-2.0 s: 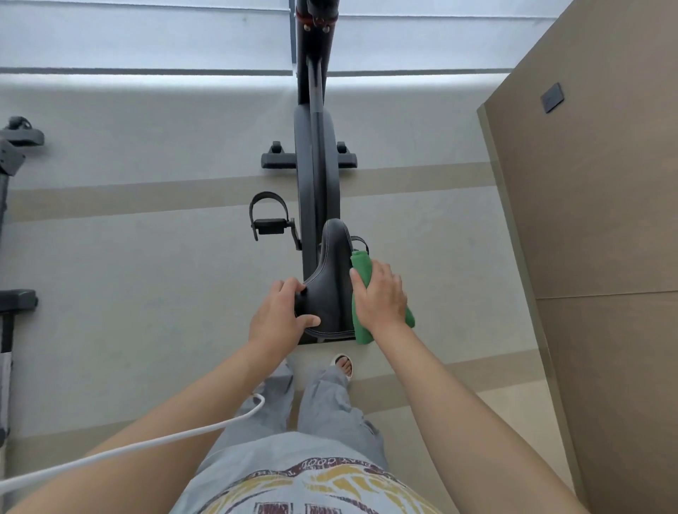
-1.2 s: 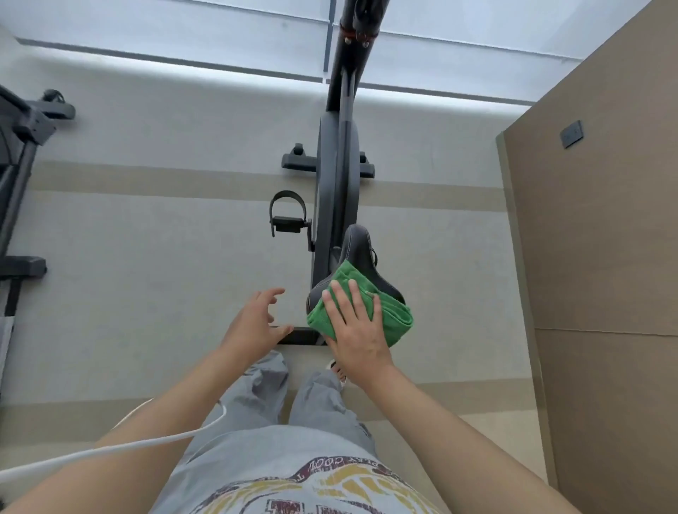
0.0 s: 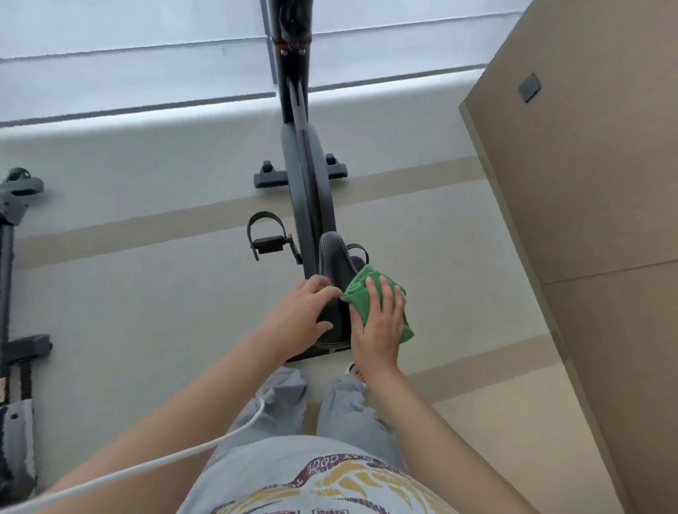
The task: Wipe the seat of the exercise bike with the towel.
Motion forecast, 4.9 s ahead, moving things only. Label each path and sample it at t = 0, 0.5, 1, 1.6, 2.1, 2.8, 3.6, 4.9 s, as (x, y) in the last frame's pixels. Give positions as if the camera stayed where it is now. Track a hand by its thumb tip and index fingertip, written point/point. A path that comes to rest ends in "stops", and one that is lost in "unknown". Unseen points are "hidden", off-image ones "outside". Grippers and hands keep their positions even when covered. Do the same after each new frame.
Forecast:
green towel: (375, 300) (391, 287) (345, 326) (347, 270) (356, 292) (326, 239) (328, 241) (344, 315)
left hand: (331, 323)/(340, 289) (329, 327)/(350, 284) (282, 296)/(300, 291) (257, 301)/(277, 293) (297, 325)/(297, 304) (308, 324)/(296, 308) (309, 324)/(296, 307) (299, 366)/(290, 321)
right hand: (354, 306)/(370, 281) (390, 291)/(392, 286) (310, 339)/(334, 314) (310, 277)/(315, 248) (322, 308)/(329, 274) (314, 252)/(318, 231) (312, 257)/(314, 234) (311, 356)/(298, 327)

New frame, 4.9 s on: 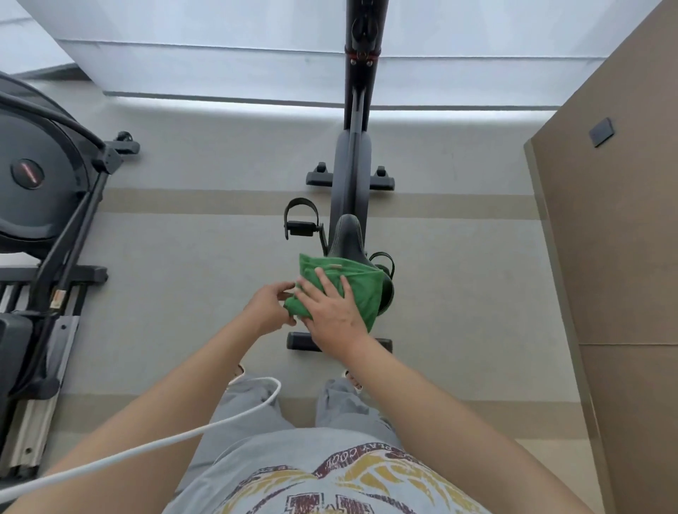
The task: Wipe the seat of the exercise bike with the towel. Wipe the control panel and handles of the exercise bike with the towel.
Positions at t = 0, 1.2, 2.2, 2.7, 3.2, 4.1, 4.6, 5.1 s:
green towel: (341, 288) (53, 280) (36, 49) outside outside outside outside outside
left hand: (289, 323)/(293, 284) (23, 254)/(20, 242) outside outside outside outside outside outside
right hand: (302, 316)/(297, 288) (59, 252)/(65, 250) (47, 60)/(53, 21) outside outside outside outside outside

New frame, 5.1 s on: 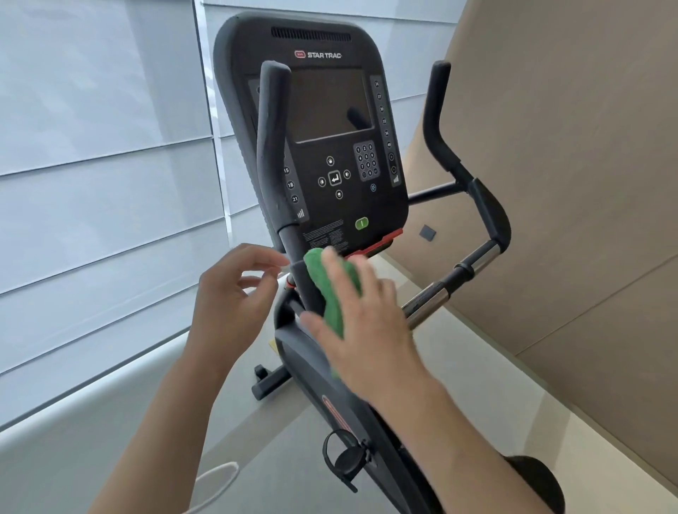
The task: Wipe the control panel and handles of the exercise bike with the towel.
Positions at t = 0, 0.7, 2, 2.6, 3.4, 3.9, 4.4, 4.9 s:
green towel: (331, 288) (313, 257) (358, 331) (361, 320) (349, 298) (349, 286) (327, 277) (386, 330)
left hand: (270, 273)/(288, 266) (250, 274)/(272, 264) (319, 310)/(323, 294) (318, 308)/(318, 295) (318, 312)/(326, 288) (324, 322)/(321, 296) (320, 324)/(308, 317) (321, 321)/(311, 318)
right hand: (307, 307)/(335, 241) (291, 232)/(293, 215) (349, 324)/(349, 297) (351, 311)/(353, 275) (340, 284)/(343, 248) (345, 265)/(345, 236) (324, 246)/(323, 252) (385, 314)/(387, 283)

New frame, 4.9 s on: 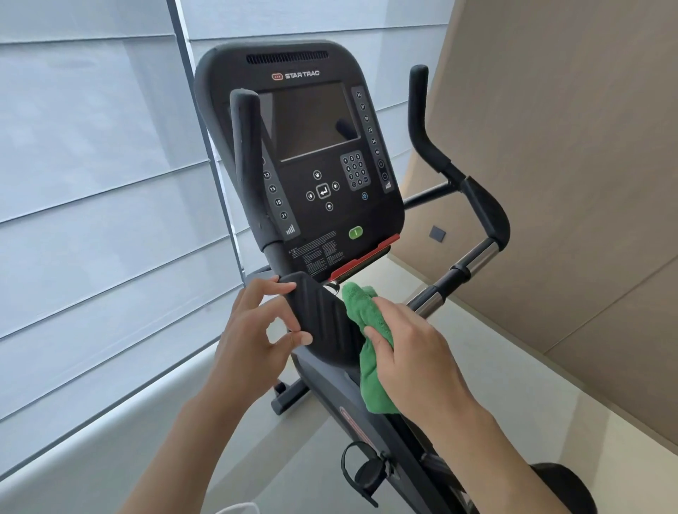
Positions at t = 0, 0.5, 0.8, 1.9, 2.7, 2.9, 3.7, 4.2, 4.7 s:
green towel: (371, 341) (319, 302) (344, 325) (341, 298) (313, 141) (289, 83) (224, 101) (229, 99) (221, 116)
left hand: (307, 336)/(294, 334) (310, 338)/(298, 335) (309, 335)/(294, 333) (304, 323)/(296, 322) (256, 219)/(252, 201) (240, 199)/(233, 179) (232, 192)/(230, 178) (231, 206)/(229, 179) (229, 213)/(229, 174)
right hand: (367, 325)/(369, 293) (313, 281)/(319, 276) (347, 323)/(348, 296) (357, 299)/(346, 269) (339, 130)/(328, 98) (320, 69)/(304, 28) (194, 104)/(216, 95) (216, 65)/(229, 91) (197, 115)/(217, 115)

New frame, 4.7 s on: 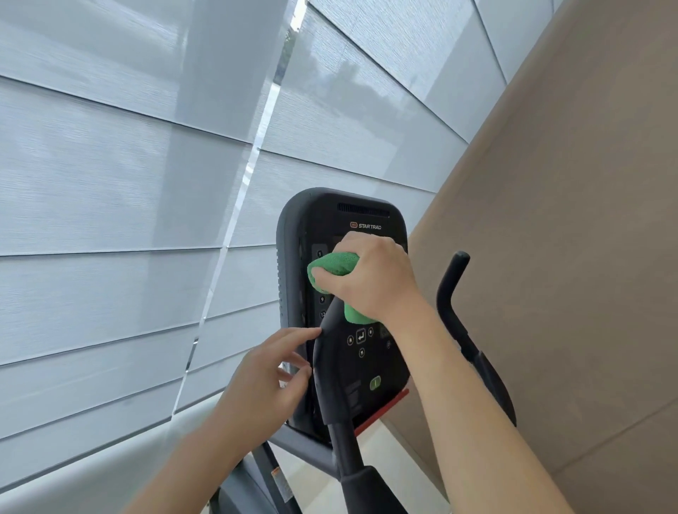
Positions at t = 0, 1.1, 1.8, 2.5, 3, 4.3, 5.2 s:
green towel: (341, 278) (334, 350) (345, 292) (355, 419) (334, 364) (364, 399) (391, 412)
left hand: (303, 368)/(324, 332) (284, 382)/(306, 373) (264, 367)/(286, 364) (315, 329)/(324, 299) (373, 287)/(383, 271) (372, 287)/(384, 275) (369, 300)/(384, 271)
right hand: (317, 268)/(338, 275) (314, 375)/(316, 356) (323, 321)/(327, 300) (340, 434)/(335, 412) (304, 413)/(310, 390) (351, 424)/(352, 402) (381, 426)/(376, 400)

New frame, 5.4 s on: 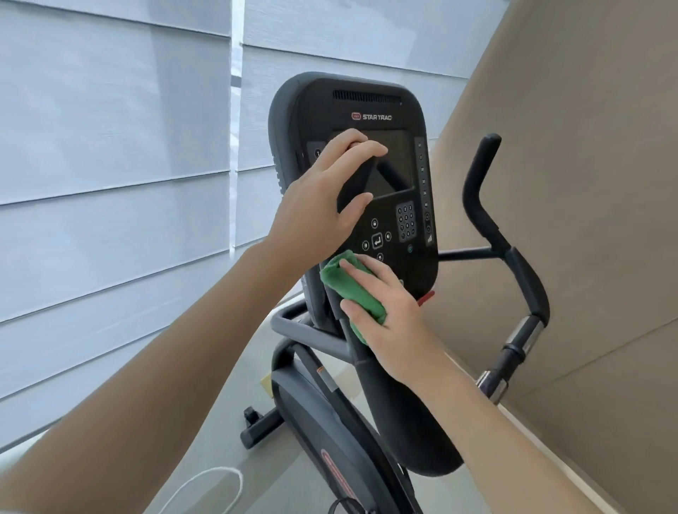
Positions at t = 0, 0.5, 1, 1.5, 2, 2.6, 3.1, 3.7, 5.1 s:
green towel: (353, 288) (403, 333) (377, 318) (413, 228) (356, 199) (407, 197) (377, 238) (386, 180) (368, 308)
left hand: (367, 195)/(380, 151) (355, 219)/(366, 177) (352, 227)/(366, 187) (343, 193)/(365, 129) (354, 191)/(399, 135) (345, 192)/(380, 151) (340, 187)/(381, 154) (347, 189)/(389, 152) (344, 183)/(371, 142)
right hand: (349, 301)/(342, 266) (395, 343)/(379, 318) (377, 321)/(364, 290) (416, 228)/(416, 195) (348, 242)/(385, 169) (418, 173)/(408, 171) (368, 254)/(369, 201) (376, 190)/(395, 145) (378, 311)/(355, 269)

